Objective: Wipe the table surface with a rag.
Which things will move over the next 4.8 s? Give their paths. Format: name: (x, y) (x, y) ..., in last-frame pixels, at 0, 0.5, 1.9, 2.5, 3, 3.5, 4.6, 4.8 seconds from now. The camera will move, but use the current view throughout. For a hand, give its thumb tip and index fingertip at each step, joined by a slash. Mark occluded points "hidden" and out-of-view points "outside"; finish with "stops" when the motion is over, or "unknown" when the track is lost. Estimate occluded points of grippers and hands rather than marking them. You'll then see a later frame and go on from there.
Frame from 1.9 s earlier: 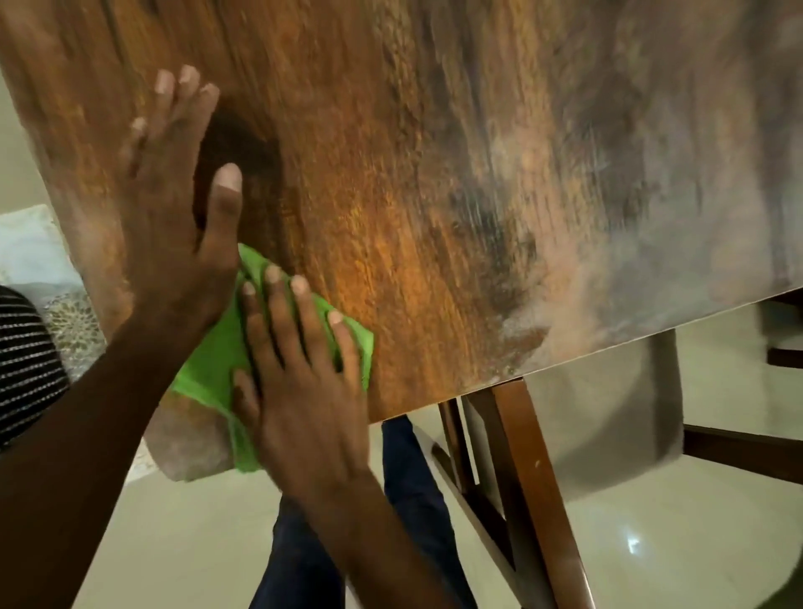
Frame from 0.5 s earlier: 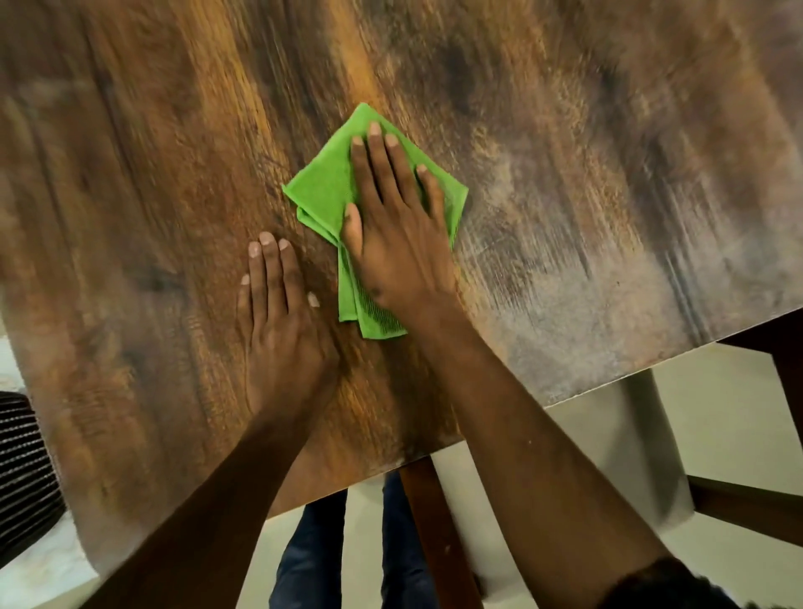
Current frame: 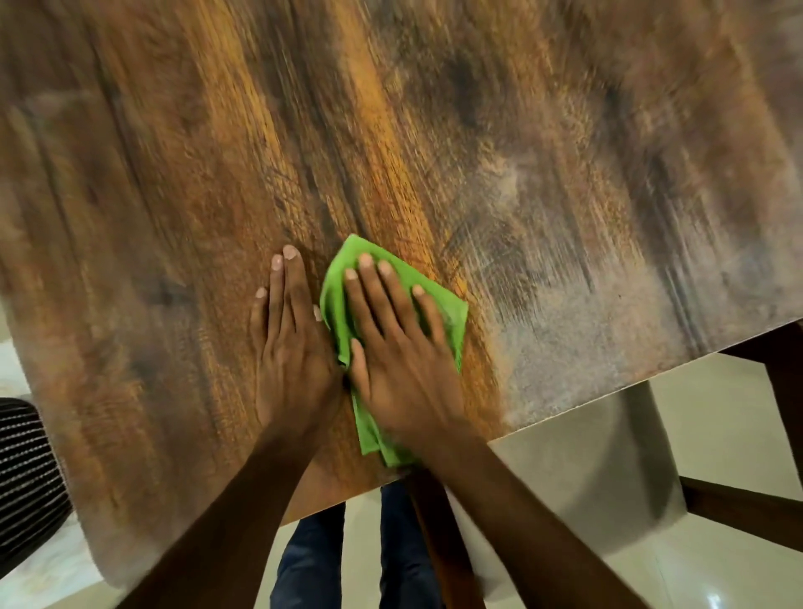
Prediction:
green cleaning rag: (393, 339) (464, 355) (534, 264) (553, 321) (540, 318) (554, 192) (621, 236) (655, 312)
right hand: (357, 337)/(362, 271) (444, 344)/(469, 285) (521, 252)/(559, 205) (535, 315)/(568, 260) (524, 312)/(551, 253) (540, 183)/(561, 126) (608, 230)/(631, 173) (638, 322)/(661, 265)

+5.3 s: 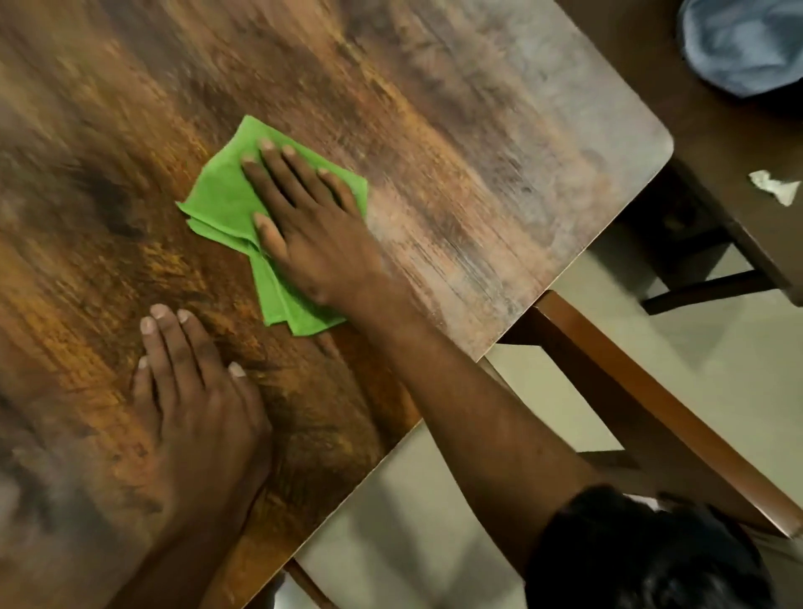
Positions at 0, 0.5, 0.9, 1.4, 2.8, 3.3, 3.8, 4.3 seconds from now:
green cleaning rag: (279, 219) (363, 218) (396, 255) (268, 176) (406, 180) (460, 242) (465, 249) (465, 249)
left hand: (224, 369)/(172, 316) (227, 369)/(174, 319) (227, 372)/(175, 318) (228, 373)/(177, 318) (225, 370)/(176, 319) (225, 366)/(175, 317) (203, 510)/(196, 403) unknown
right hand: (258, 213)/(255, 156) (344, 206)/(348, 153) (381, 248)/(374, 193) (236, 164)/(234, 110) (392, 164)/(385, 116) (444, 235)/(440, 184) outside unknown

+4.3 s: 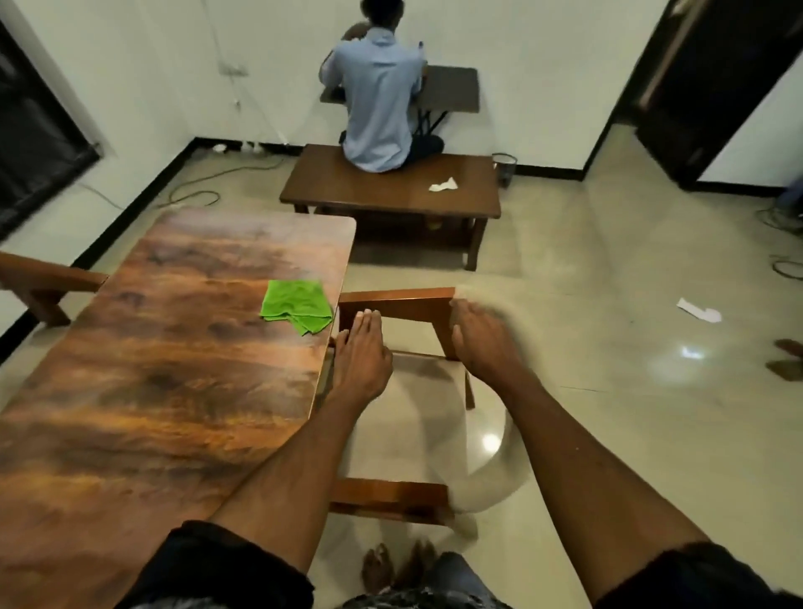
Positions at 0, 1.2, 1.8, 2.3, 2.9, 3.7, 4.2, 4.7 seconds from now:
left hand: (379, 344)/(371, 306) (651, 358)/(653, 321) (598, 277)/(574, 256) (561, 226)/(534, 219) (510, 199)/(485, 198) (432, 201)/(409, 212) (414, 240)/(398, 259) (327, 287)/(309, 299)
right hand: (458, 326)/(456, 304) (756, 370)/(753, 347) (646, 277)/(647, 264) (602, 220)/(595, 212) (533, 195)/(523, 190) (445, 178)/(429, 176) (417, 219)/(397, 224) (323, 257)/(305, 259)

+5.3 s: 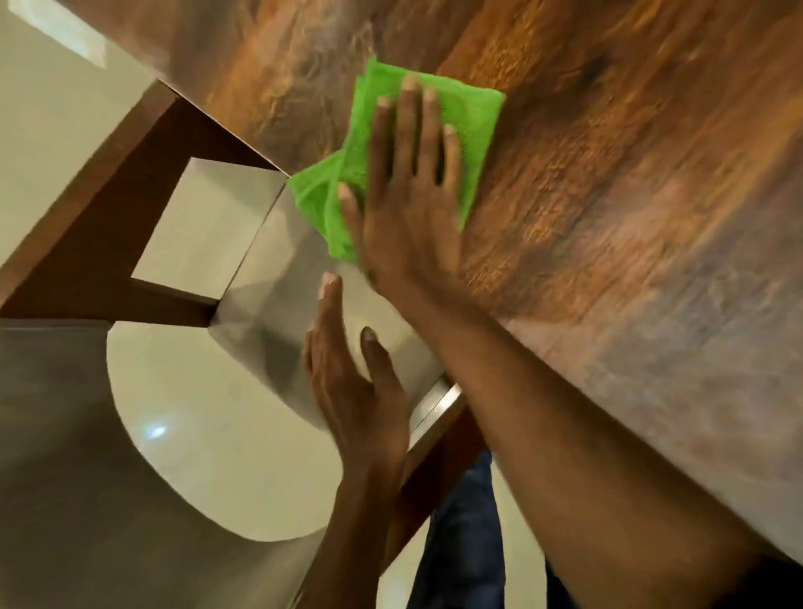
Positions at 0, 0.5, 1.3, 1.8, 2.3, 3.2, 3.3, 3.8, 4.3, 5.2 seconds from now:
green cleaning rag: (399, 157) (561, 284) (655, 285) (740, 275) outside outside outside (705, 389) outside outside
left hand: (359, 332)/(327, 284) (468, 228)/(449, 155) (604, 132)/(635, 67) unknown
right hand: (347, 177)/(400, 100) (545, 304)/(611, 235) (628, 245)/(725, 190) unknown

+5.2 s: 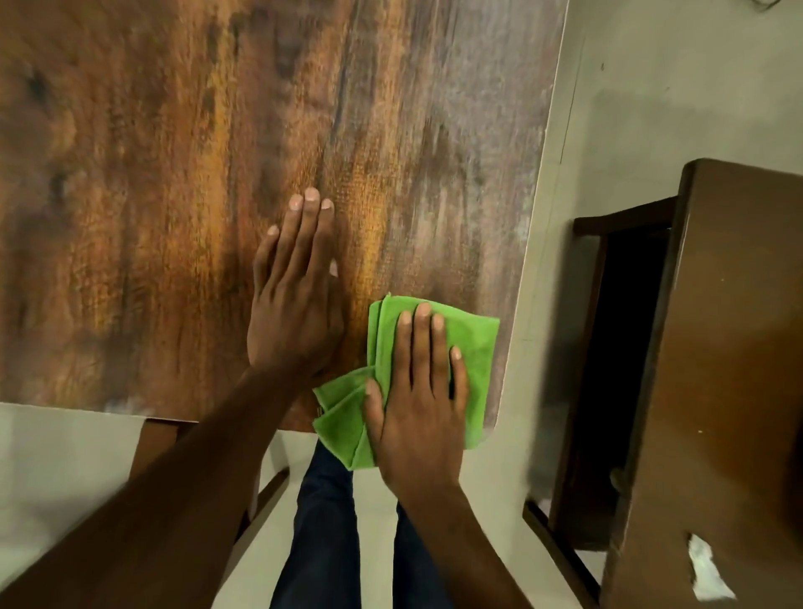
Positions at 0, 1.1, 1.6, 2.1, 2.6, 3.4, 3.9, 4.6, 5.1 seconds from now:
green cleaning rag: (412, 377) (450, 386) (455, 278) (456, 316) (441, 381) (364, 184) (386, 185) (430, 164) (473, 141)
left hand: (327, 257)/(317, 196) (324, 254)/(318, 195) (321, 258)/(313, 198) (324, 255)/(314, 197) (328, 261)/(313, 195) (299, 247)/(247, 198) (266, 258)/(203, 220) (326, 254)/(261, 248) (325, 250)/(261, 245)
right hand: (376, 371)/(416, 317) (436, 387)/(468, 332) (450, 276)/(491, 223) (454, 307)/(484, 250) (433, 387)/(464, 328) (361, 212)/(305, 148) (355, 210)/(308, 156) (408, 193)/(357, 145) (454, 174)/(408, 126)

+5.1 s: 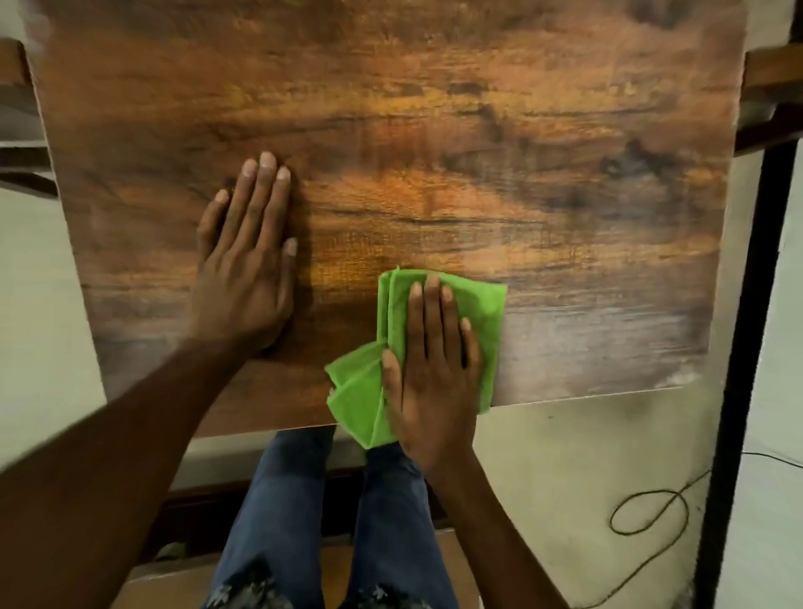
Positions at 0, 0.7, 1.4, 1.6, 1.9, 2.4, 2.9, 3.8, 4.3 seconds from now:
green cleaning rag: (423, 354) (436, 355) (441, 359) (445, 325) (476, 239) (456, 286) (520, 321) (576, 337) (510, 356)
left hand: (285, 234)/(270, 166) (284, 237)/(269, 167) (283, 235)/(268, 167) (282, 234)/(268, 166) (283, 236)/(268, 168) (285, 235)/(271, 167) (288, 239)/(264, 173) (444, 270)/(441, 215) (443, 271)/(434, 216)
right hand: (393, 342)/(426, 291) (410, 342)/(447, 292) (415, 348)/(449, 298) (418, 309)/(455, 256) (455, 226)/(493, 172) (429, 272)/(474, 218) (497, 313)/(532, 259) (554, 329)/(579, 276) (466, 352)/(512, 298)

